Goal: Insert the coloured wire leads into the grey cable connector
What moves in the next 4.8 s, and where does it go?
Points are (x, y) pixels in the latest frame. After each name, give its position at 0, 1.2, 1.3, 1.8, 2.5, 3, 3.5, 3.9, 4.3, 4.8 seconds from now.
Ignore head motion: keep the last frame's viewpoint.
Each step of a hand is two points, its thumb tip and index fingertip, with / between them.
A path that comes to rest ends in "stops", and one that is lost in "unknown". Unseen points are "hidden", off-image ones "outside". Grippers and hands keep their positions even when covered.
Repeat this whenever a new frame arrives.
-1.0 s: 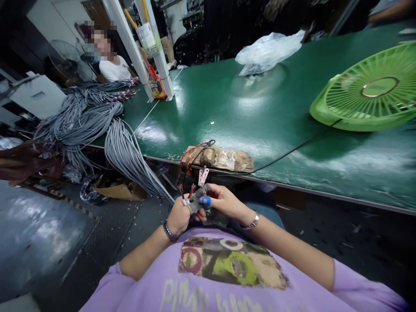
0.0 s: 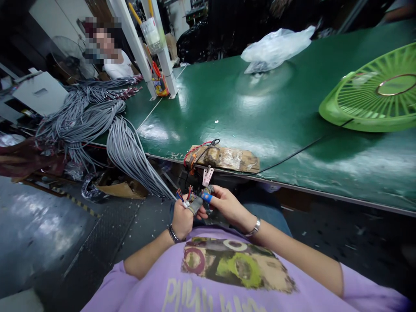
grey cable end with coloured wire leads: (194, 205) (194, 204) (193, 205) (194, 195) (196, 199) (194, 199) (195, 197) (195, 202) (193, 198) (195, 196)
left hand: (201, 198)/(201, 203) (201, 198)/(200, 205) (200, 198)/(199, 207) (203, 189)/(203, 194) (206, 194)/(203, 200) (205, 194)/(203, 200) (204, 191)/(203, 197) (205, 196)/(202, 201) (204, 192)/(202, 197) (206, 190)/(203, 195)
right hand: (202, 195)/(205, 198) (206, 188)/(211, 194) (214, 183)/(218, 189) (212, 166)/(203, 176) (216, 164)/(203, 174) (212, 172)/(205, 178) (211, 168)/(205, 176) (214, 167)/(204, 176) (214, 171)/(206, 180) (213, 168)/(206, 174)

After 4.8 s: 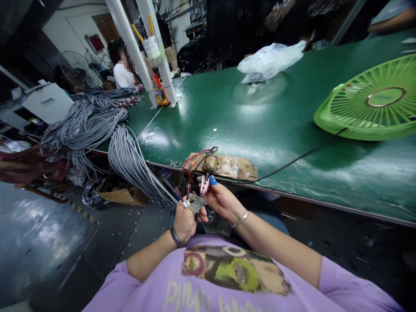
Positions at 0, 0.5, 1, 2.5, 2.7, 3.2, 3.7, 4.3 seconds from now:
grey cable end with coloured wire leads: (193, 205) (191, 209) (191, 205) (191, 209) (190, 211) (193, 214) stops
left hand: (203, 199)/(201, 204) (200, 202)/(199, 209) (200, 199)/(200, 203) (200, 203)/(199, 208) (197, 204)/(197, 209) (200, 207)/(200, 216) (208, 214)/(205, 217) (203, 208)/(203, 212)
right hand: (211, 176)/(204, 182) (209, 180)/(204, 184) (207, 181)/(205, 188) (212, 174)/(201, 184) (212, 177)/(201, 187) (199, 204)/(202, 207) (201, 208)/(202, 209) (203, 203)/(201, 205)

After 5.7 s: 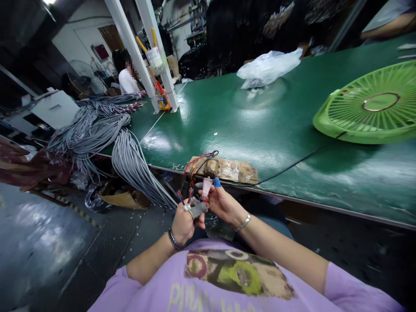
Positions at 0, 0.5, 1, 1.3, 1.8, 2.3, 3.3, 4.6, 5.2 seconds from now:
grey cable end with coloured wire leads: (195, 209) (192, 207) (194, 211) (198, 219) (195, 214) (195, 217) (193, 214) (197, 207) (193, 208)
left hand: (204, 203)/(202, 208) (200, 200)/(199, 205) (201, 204)/(200, 210) (207, 215)/(205, 220) (202, 208)/(204, 213) (202, 212)/(204, 220) (199, 207)/(200, 214) (206, 203)/(205, 208) (202, 201)/(203, 207)
right hand: (214, 178)/(203, 187) (210, 179)/(203, 187) (211, 182)/(202, 194) (202, 209)/(204, 210) (205, 209)/(205, 209) (201, 205)/(201, 210) (203, 206)/(209, 210) (211, 179)/(203, 185) (211, 182)/(207, 191)

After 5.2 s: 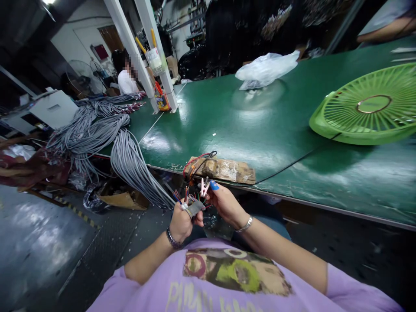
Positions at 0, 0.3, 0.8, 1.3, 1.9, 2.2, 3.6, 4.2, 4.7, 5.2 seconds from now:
grey cable end with coloured wire leads: (192, 207) (194, 206) (192, 211) (192, 206) (185, 207) (188, 200) (190, 211) (198, 222) (197, 230) (194, 224)
left hand: (201, 201)/(201, 207) (202, 200)/(202, 207) (199, 204)/(200, 209) (200, 199)/(200, 205) (191, 199)/(192, 206) (195, 195)/(192, 199) (197, 204)/(202, 202) (208, 227)/(209, 211) (207, 228)/(207, 238) (205, 219)/(202, 224)
right hand: (210, 182)/(205, 191) (208, 180)/(201, 185) (212, 179)/(205, 187) (208, 178)/(202, 185) (211, 179)/(204, 188) (210, 180)/(204, 187) (224, 202)/(219, 200) (205, 227)/(201, 224) (209, 226)/(206, 225) (203, 215)/(199, 213)

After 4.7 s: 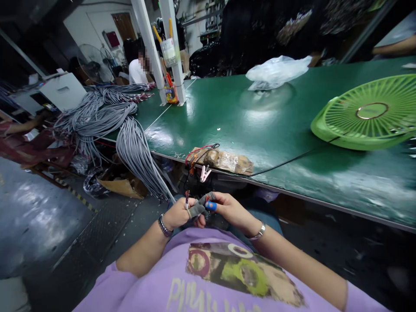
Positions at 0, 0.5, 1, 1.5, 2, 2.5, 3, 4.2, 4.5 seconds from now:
grey cable end with coloured wire leads: (194, 209) (192, 204) (190, 202) (191, 204) (189, 201) (186, 199) (192, 190) (191, 188) (193, 187)
left hand: (205, 207)/(202, 218) (203, 201)/(199, 206) (199, 196)/(196, 204) (201, 200)/(197, 204) (197, 196)/(196, 203) (194, 194)/(191, 201) (198, 189)/(195, 191) (198, 188)/(196, 191) (200, 186)/(199, 189)
right hand: (206, 205)/(203, 206) (201, 197)/(198, 196) (202, 196)/(203, 199) (195, 197)/(197, 197) (199, 195)/(201, 198) (210, 189)/(210, 196) (211, 170)/(205, 179) (210, 169)/(203, 175) (211, 167)/(202, 175)

